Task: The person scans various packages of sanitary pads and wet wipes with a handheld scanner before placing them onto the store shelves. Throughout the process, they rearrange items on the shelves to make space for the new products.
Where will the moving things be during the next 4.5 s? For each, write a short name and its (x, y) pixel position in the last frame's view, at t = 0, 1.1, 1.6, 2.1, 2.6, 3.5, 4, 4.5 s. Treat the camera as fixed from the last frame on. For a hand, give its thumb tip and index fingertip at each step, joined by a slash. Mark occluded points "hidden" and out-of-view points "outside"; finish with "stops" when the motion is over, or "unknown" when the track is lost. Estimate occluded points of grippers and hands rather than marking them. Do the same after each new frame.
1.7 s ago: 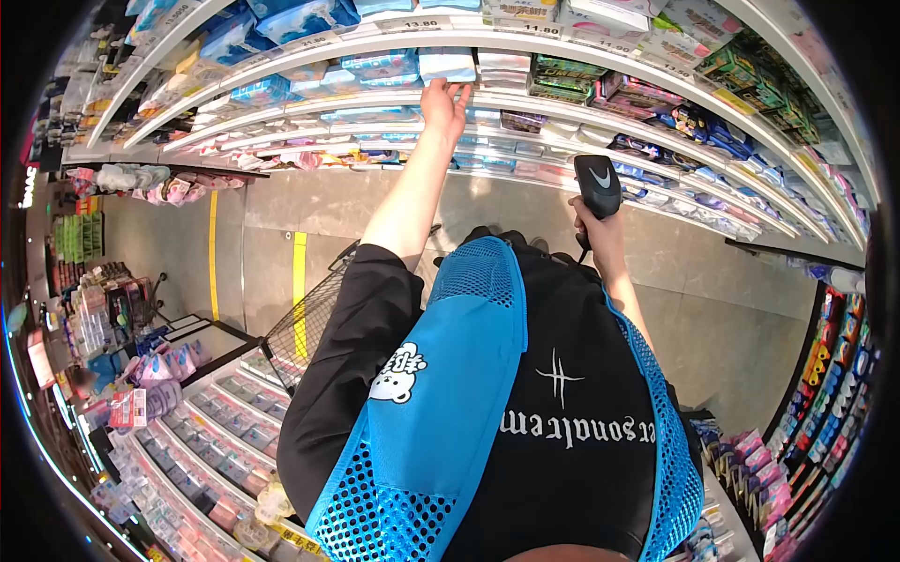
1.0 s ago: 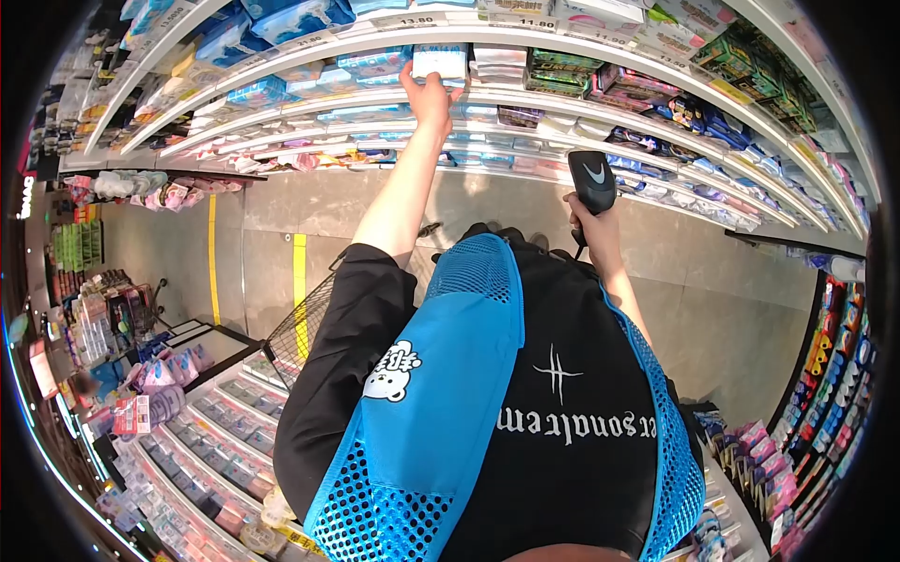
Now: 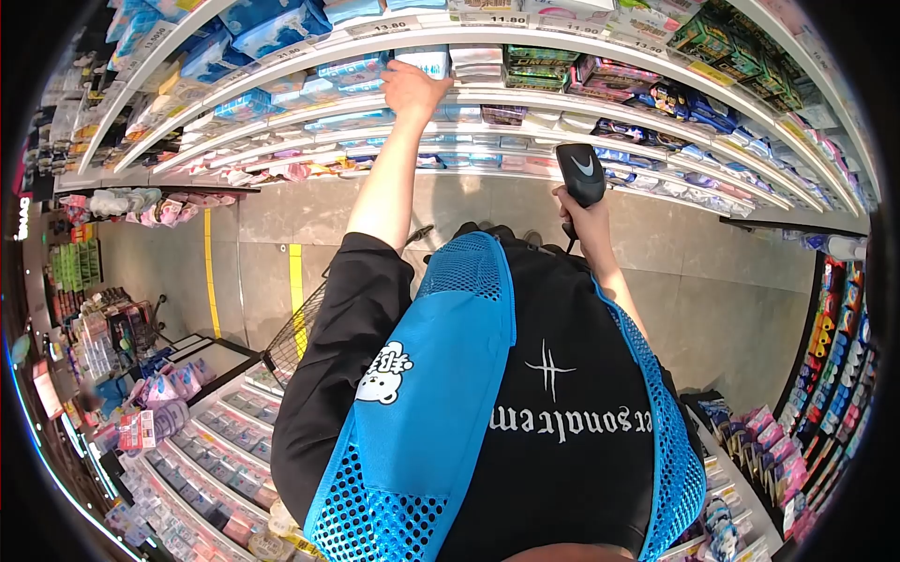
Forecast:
left hand: (451, 80)/(392, 70) (446, 55)/(397, 57) (446, 55)/(398, 53) (445, 60)/(394, 62) (449, 59)/(387, 63) (401, 79)/(343, 83) (380, 56)/(330, 52) (380, 60)/(326, 46)

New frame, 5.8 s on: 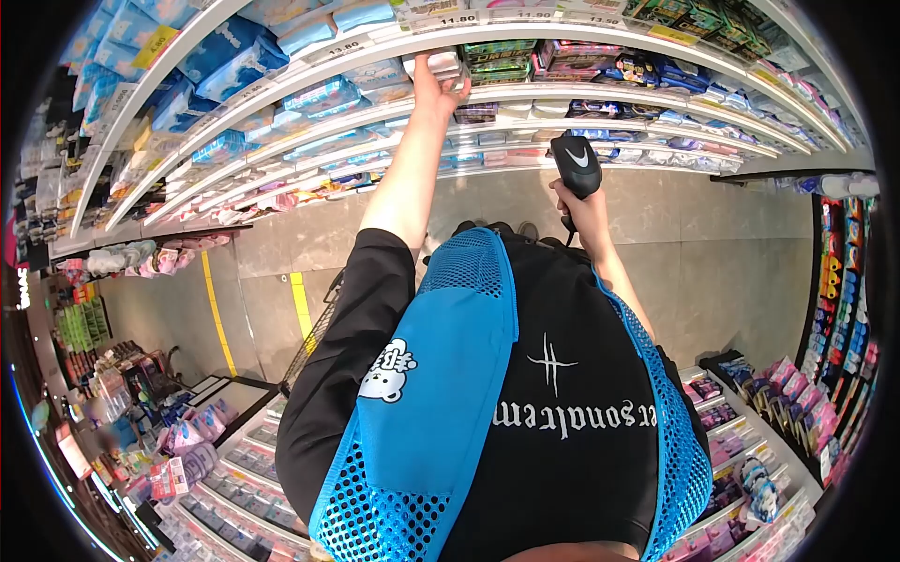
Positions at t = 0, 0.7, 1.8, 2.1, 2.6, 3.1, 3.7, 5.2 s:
black handheld barcode scanner: (577, 163) (573, 163) (569, 162) (556, 161) (557, 149) (510, 97) (542, 133) (591, 137)
white and pink pad pack: (436, 65) (433, 63) (432, 71) (439, 73) (444, 83) (459, 124) (467, 146) (484, 151)
white and pink pad pack: hidden hidden (432, 58) (437, 60) (440, 68) (463, 110) (496, 149) (547, 144)
left hand: (426, 47)/(440, 53) (429, 55)/(434, 54) (410, 72)/(430, 80) (415, 55)/(427, 68) (432, 76)/(439, 76) (465, 125)/(462, 109) (461, 144)/(471, 136) (476, 163)/(468, 127)
right hand: (556, 188)/(554, 186) (553, 187)/(551, 187) (550, 185)/(549, 185) (538, 186)/(541, 186) (536, 173)/(537, 172) (484, 121)/(498, 116) (507, 158)/(517, 148) (565, 149)/(565, 134)

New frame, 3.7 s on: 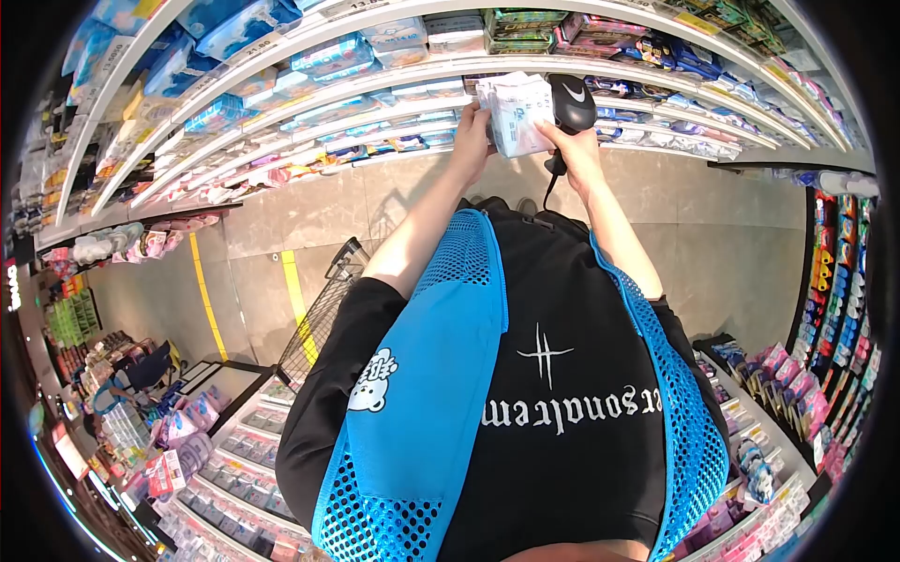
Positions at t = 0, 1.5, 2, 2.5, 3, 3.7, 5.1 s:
black handheld barcode scanner: (572, 103) (618, 111) stops
white and pink pad pack: (491, 111) (507, 117) (478, 50) (480, 37) (459, 28) (455, 25) (454, 22)
white and pink pad pack: (523, 115) (574, 114) (576, 116) (573, 118) stops
left hand: (486, 108)/(494, 102) (504, 128)/(493, 92) (471, 75)/(462, 40) (455, 45)/(476, 22) (444, 47)/(451, 12) (455, 36)/(451, 16) (477, 19)/(470, 26)
right hand: (537, 125)/(545, 115) (593, 120)/(591, 106) (597, 122)/(594, 108) (594, 123)/(590, 109) stops

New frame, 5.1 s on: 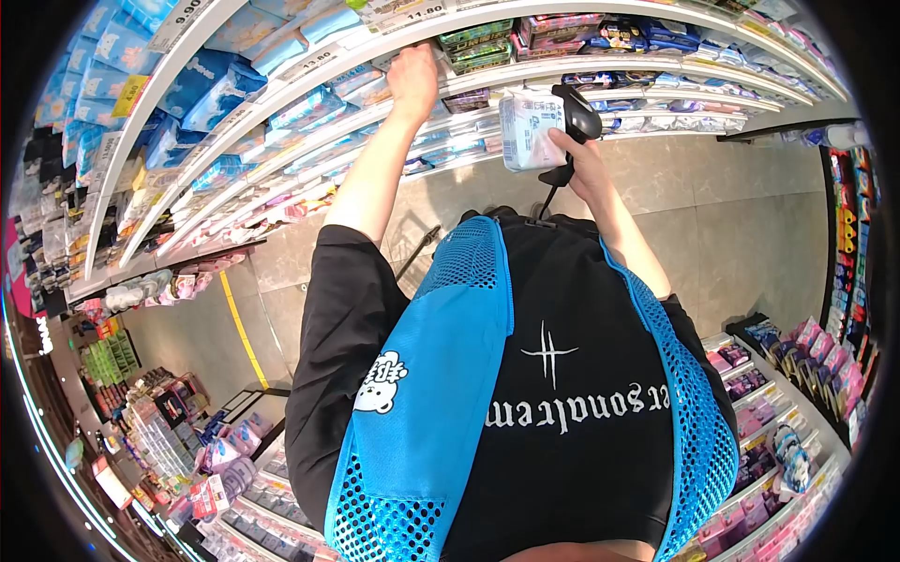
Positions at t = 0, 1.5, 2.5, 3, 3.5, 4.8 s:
black handheld barcode scanner: (579, 114) (563, 118) (560, 120) (555, 119) (557, 120) hidden
light blue and white pad pack: (357, 80) (340, 87) stops
bright blue pad pack: (305, 111) (305, 111) (305, 111) (305, 111) (308, 109) (322, 102)
white and pink pad pack: (532, 131) (519, 138) (517, 142) (511, 142) (515, 143) hidden
left hand: (425, 49)/(422, 56) (389, 87)/(369, 58) (368, 91)/(366, 66) (353, 125)/(330, 114) (302, 121)/(294, 104) (319, 91)/(312, 81)
right hand: (552, 134)/(550, 117) (539, 139)/(538, 120) (536, 141)/(534, 125) stops

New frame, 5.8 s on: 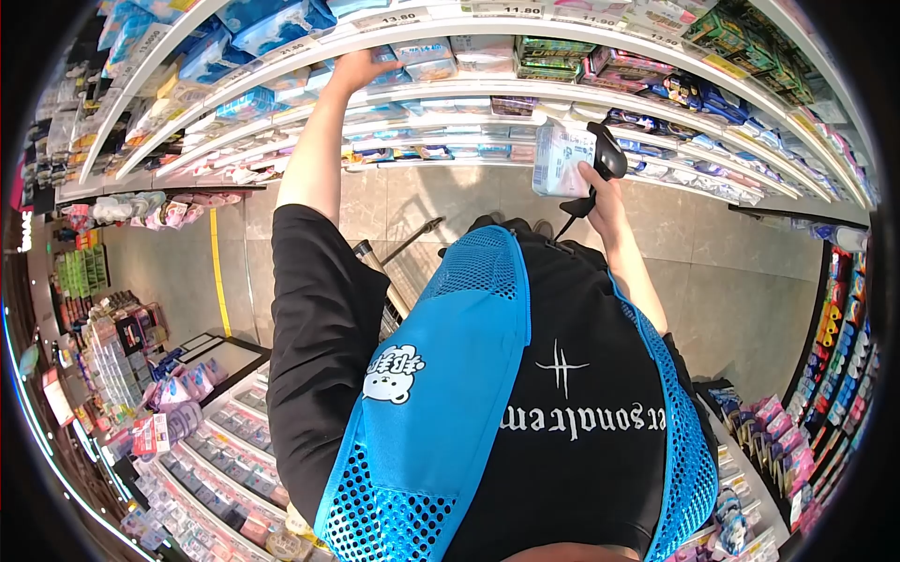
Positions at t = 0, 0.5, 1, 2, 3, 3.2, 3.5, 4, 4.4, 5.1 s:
white and pink pad pack: (562, 160) (559, 159) (559, 160) hidden (519, 137) (483, 76) (491, 74) (483, 76) (479, 69) (476, 45)
left hand: (402, 64)/(386, 36) (387, 70)/(362, 37) (503, 69)/(502, 33) (491, 42)/(495, 10) (520, 143)/(510, 113) (487, 92)/(474, 74) (484, 79)/(483, 69) (482, 86)/(474, 68) (482, 84)/(475, 73) (480, 42)/(467, 38)

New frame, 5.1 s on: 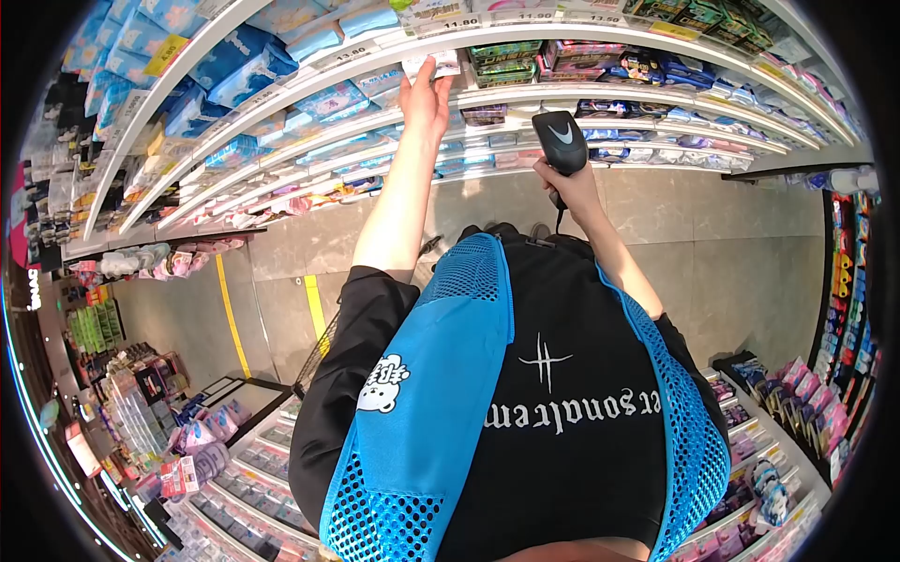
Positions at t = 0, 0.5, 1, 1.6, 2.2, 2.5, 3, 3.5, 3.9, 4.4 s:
black handheld barcode scanner: (560, 142) (561, 138) (565, 136) (564, 138) (566, 138) (566, 139) (533, 154) (479, 218) (438, 291) (387, 329)
wire shopping cart: (316, 354) (316, 354) (316, 354) (316, 354) (316, 354) (316, 354) (316, 354) (375, 404) (360, 449) (321, 427)
left hand: (430, 62)/(418, 60) (430, 58)/(418, 52) (449, 68)/(421, 51) (445, 64)/(423, 66) (448, 60)/(422, 64) (450, 79)/(406, 70) (428, 239)/(401, 224) (448, 362)/(436, 367) (445, 364)/(439, 368) (368, 398)/(364, 400)
right hand: (536, 166)/(540, 163) (537, 163)/(541, 160) (541, 160)/(545, 159) (542, 162)/(546, 162) (543, 162)/(546, 161) (543, 164)/(546, 160) (520, 186)/(525, 181) (486, 247)/(481, 238) (453, 312)/(453, 308) (400, 342)/(398, 336)

